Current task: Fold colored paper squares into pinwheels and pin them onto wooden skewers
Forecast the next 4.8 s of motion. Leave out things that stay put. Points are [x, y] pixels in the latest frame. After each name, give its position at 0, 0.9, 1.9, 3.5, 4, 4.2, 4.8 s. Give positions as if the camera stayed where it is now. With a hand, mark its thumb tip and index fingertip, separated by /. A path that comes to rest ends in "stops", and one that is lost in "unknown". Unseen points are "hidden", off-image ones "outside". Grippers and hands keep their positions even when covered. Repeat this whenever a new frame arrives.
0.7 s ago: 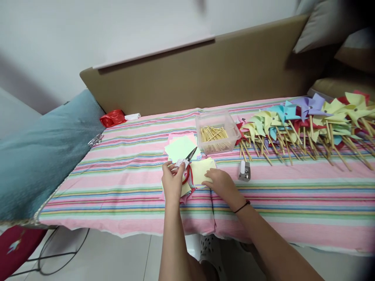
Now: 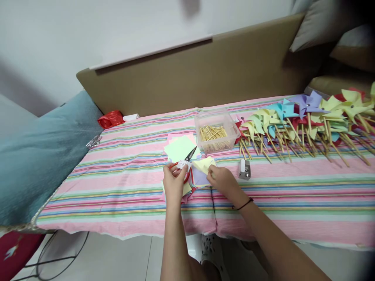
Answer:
yellow paper square: [203, 165] [232, 159] hidden hidden hidden hidden hidden
small white box: [184, 165] [206, 171] [212, 178] stops
left hand: [186, 165]/[175, 164] [205, 165]/[205, 160] unknown
right hand: [211, 172]/[210, 174] [248, 167]/[244, 167] unknown

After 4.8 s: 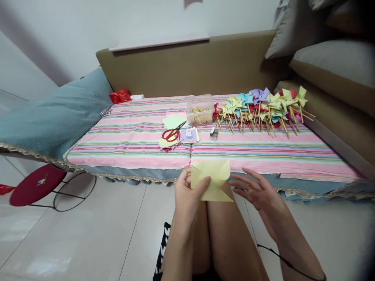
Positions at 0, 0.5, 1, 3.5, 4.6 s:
yellow paper square: [212, 180] [214, 174] [211, 179] [218, 202] [214, 202]
left hand: [211, 177]/[203, 170] [214, 171]/[205, 167] [209, 174]/[200, 169] [218, 196]/[212, 188] [215, 193]/[209, 187]
right hand: [248, 186]/[244, 169] [223, 174]/[233, 160] [219, 179]/[230, 163] [218, 192]/[225, 170] [217, 194]/[223, 171]

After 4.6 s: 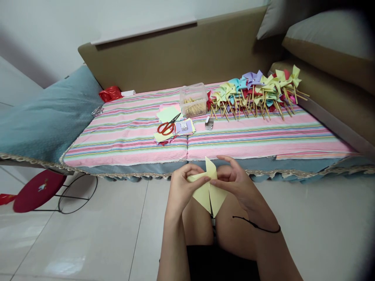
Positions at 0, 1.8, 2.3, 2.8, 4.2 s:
yellow paper square: [210, 187] [213, 175] stops
right hand: [211, 179]/[217, 157] [217, 168]/[228, 153] [217, 171]/[226, 153] [219, 167]/[229, 154] [216, 170]/[226, 154]

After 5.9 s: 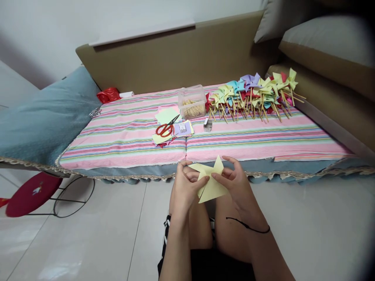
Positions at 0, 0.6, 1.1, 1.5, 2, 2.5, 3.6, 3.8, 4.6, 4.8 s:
yellow paper square: [210, 179] [209, 179] [196, 167] [197, 166] [204, 166] [207, 165] [209, 166] [210, 166] [208, 182] [207, 180]
left hand: [210, 175]/[191, 164] [207, 176]/[190, 163] [194, 165]/[176, 166] [195, 165]/[177, 166] [204, 168]/[184, 167] [206, 167]/[185, 165] [208, 168]/[186, 166] [208, 168]/[187, 168] [207, 181]/[190, 168] [204, 178]/[186, 168]
right hand: [212, 173]/[223, 158] [214, 174]/[223, 157] [220, 175]/[213, 166] [210, 179]/[206, 176] [209, 169]/[217, 166] [212, 171]/[225, 155] [212, 170]/[227, 155] [213, 169]/[228, 155] [208, 183]/[221, 157] [208, 180]/[221, 154]

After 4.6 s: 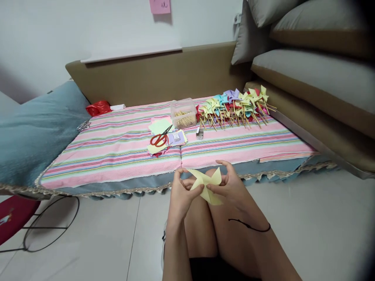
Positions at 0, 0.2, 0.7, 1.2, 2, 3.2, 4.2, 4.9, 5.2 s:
yellow paper square: [207, 185] [206, 183] [187, 169] [180, 163] [177, 163] [186, 160] [196, 156] stops
small metal pin: hidden hidden hidden hidden [204, 131] [210, 138] [199, 163] stops
left hand: [206, 183]/[189, 174] [203, 181]/[186, 173] [184, 166]/[170, 170] [177, 159]/[167, 165] [173, 160]/[163, 165] [183, 158]/[170, 161] [197, 161]/[179, 160] stops
right hand: [207, 186]/[216, 162] [207, 182]/[216, 159] [211, 143]/[210, 146] [201, 131]/[199, 134] [206, 131]/[206, 133] [213, 137]/[214, 140] [204, 163]/[202, 162] stops

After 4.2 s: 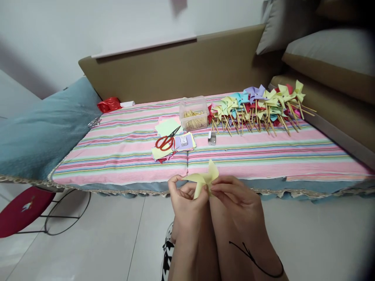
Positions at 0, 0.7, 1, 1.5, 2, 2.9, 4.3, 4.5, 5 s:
yellow paper square: [205, 179] [206, 180] [206, 180] [206, 180] [211, 183] [219, 188] [222, 191] [219, 187] [215, 186]
left hand: [206, 185]/[183, 179] [210, 187]/[184, 180] [209, 187]/[184, 180] [209, 188]/[185, 181] [211, 189]/[188, 183] [215, 191]/[191, 178] [218, 192]/[193, 182] [216, 190]/[191, 179] [214, 188]/[192, 175]
right hand: [215, 190]/[212, 191] [215, 188]/[214, 190] [215, 188]/[214, 190] [216, 188]/[215, 190] [218, 191]/[227, 180] [221, 192]/[237, 170] [222, 191]/[239, 168] [224, 191]/[240, 164] [222, 189]/[233, 167]

